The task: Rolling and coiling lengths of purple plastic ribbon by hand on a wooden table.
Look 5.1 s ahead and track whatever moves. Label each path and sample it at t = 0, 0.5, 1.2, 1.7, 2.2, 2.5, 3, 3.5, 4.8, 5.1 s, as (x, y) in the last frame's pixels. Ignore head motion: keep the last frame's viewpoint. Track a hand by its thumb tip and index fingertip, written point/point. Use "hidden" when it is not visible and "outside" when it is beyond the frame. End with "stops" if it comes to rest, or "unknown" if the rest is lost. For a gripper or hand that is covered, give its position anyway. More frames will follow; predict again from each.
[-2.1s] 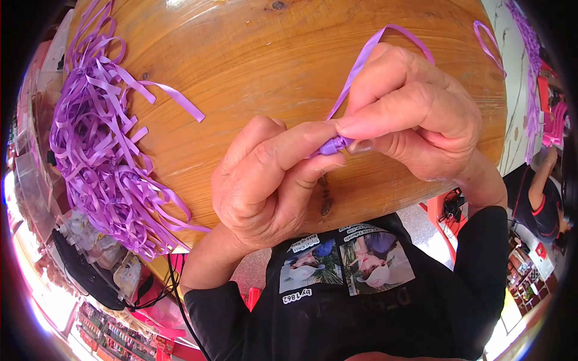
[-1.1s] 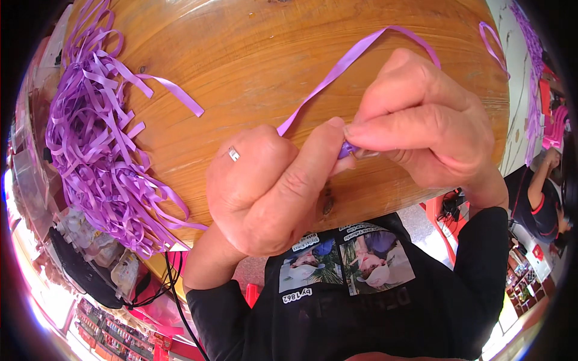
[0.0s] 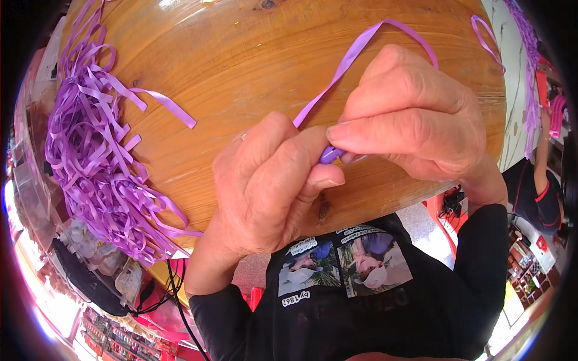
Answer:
purple ribbon: (354, 52) (361, 56) (384, 29) (497, 71) (490, 24) (514, 94) stops
purple ribbon: hidden hidden hidden hidden hidden hidden (103, 29) hidden (411, 98) (383, 63)
left hand: (351, 172)/(331, 137) (362, 223)/(342, 191) (316, 159)/(289, 108) (309, 130)/(314, 111) (342, 140)/(345, 130) (351, 150)/(346, 140) (361, 168)/(361, 152) (224, 193)/(100, 217) (397, 58)/(399, 13) (357, 82)/(354, 64)
right hand: (357, 154)/(348, 135) (358, 197)/(355, 191) (357, 126)/(346, 117) unknown

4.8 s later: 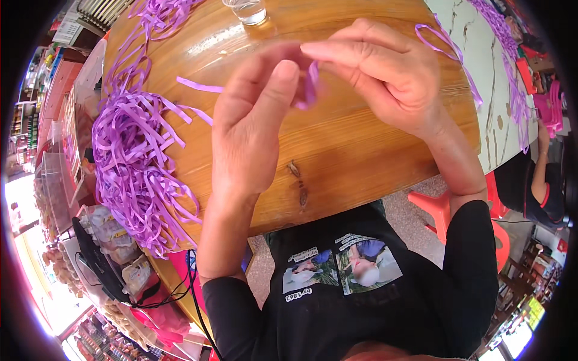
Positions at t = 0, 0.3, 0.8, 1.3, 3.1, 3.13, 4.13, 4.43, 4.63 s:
purple ribbon: (311, 83) (305, 75) (310, 95) (302, 74) (301, 94) (300, 94) (311, 92) (307, 88) (302, 86)
left hand: (288, 66)/(297, 48) (290, 85)/(292, 79) (296, 83)/(293, 77) (300, 93)/(296, 82) (302, 99)/(299, 95) (302, 100)/(299, 96) (308, 101)/(304, 89) (300, 99)/(298, 89) (295, 98)/(291, 88)
right hand: (339, 61)/(318, 47) (339, 68)/(321, 53) (324, 102)/(313, 96) (321, 89)/(299, 74) (321, 100)/(319, 89) (321, 99)/(319, 88) (327, 93)/(325, 91) (330, 85)/(321, 76) (329, 93)/(320, 81)

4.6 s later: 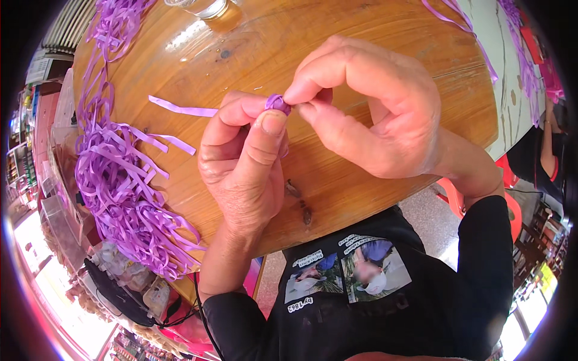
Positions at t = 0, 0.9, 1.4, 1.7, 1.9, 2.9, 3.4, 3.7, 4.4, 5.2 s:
purple ribbon: (276, 104) (288, 113) (301, 107) (294, 103) (294, 102) (254, 141) (300, 113) (288, 110) (258, 190) (311, 95)
left hand: (271, 120)/(263, 107) (274, 112)/(289, 103) (294, 127)/(291, 104) (289, 122)/(285, 104) (287, 120)/(283, 105) (292, 123)/(293, 117) (281, 119)/(279, 118) (267, 118)/(265, 114) (104, 183)/(141, 162) (294, 123)/(281, 87)
right hand: (318, 106)/(302, 95) (314, 115)/(310, 109) (325, 99)/(319, 93) (325, 92)/(323, 86) (320, 86)/(301, 65) (319, 143)/(287, 101) (344, 94)/(336, 82) (320, 111)/(308, 87) (314, 192)/(285, 183) (326, 101)/(303, 86)

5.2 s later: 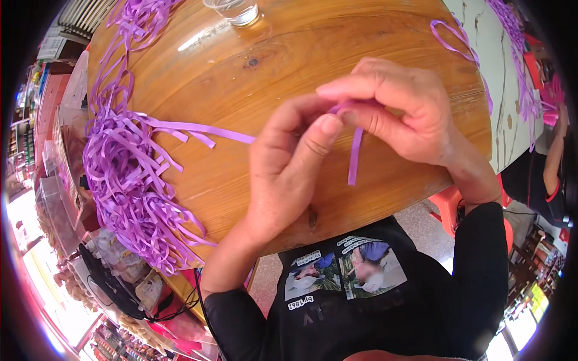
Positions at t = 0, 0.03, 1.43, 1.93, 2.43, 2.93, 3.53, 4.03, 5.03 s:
purple ribbon: (338, 109) (331, 111) (236, 59) (223, 65) (248, 69) (256, 62) (255, 67) (266, 71) (277, 73)
left hand: (321, 131)/(313, 99) (319, 130)/(315, 106) (226, 71)/(225, 65) (212, 78)/(213, 73) (234, 77)/(232, 71) (258, 80)/(250, 69) (265, 80)/(259, 69) (260, 80)/(264, 68) (269, 80)/(270, 75)
right hand: (349, 115)/(333, 101) (353, 112)/(338, 96) outside outside (293, 61)/(272, 55) (277, 71)/(257, 66) (282, 76)/(266, 63) (281, 79)/(265, 68) (301, 64)/(292, 49)

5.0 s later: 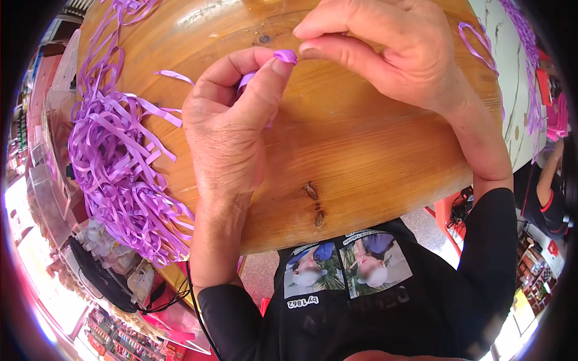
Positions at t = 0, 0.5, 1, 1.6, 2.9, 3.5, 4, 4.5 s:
purple ribbon: (284, 58) (274, 56) (266, 56) (273, 51) (241, 87) (262, 55) (243, 69) (321, 99)
left hand: (275, 65)/(276, 59) (271, 64)/(269, 53) (255, 70)/(268, 70) (264, 66)/(278, 55) (268, 67)/(269, 55) (264, 70)/(259, 59) (239, 91)/(235, 75) (295, 121)/(294, 119)
right hand: (322, 50)/(315, 30) (315, 63)/(309, 55) (315, 51)/(302, 29) (325, 49)/(314, 34) (337, 43)/(308, 7) outside unknown

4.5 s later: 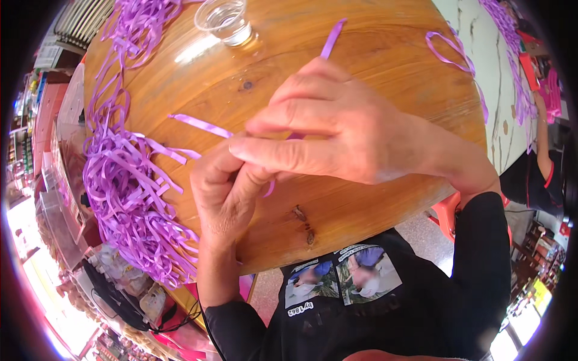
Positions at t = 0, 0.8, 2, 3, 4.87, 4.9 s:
purple ribbon: (294, 137) (286, 120) (280, 136) (263, 195) (272, 168) (272, 168)
left hand: (276, 157)/(277, 154) (165, 208)/(159, 202) (149, 180)/(182, 164) (259, 209)/(275, 200) (258, 182)/(269, 171) (259, 182)/(270, 171)
right hand: (288, 153)/(252, 135) (435, 59)/(434, 47) (479, 40)/(464, 22) (288, 211)/(254, 189) (288, 177)/(276, 161) (288, 177)/(276, 161)

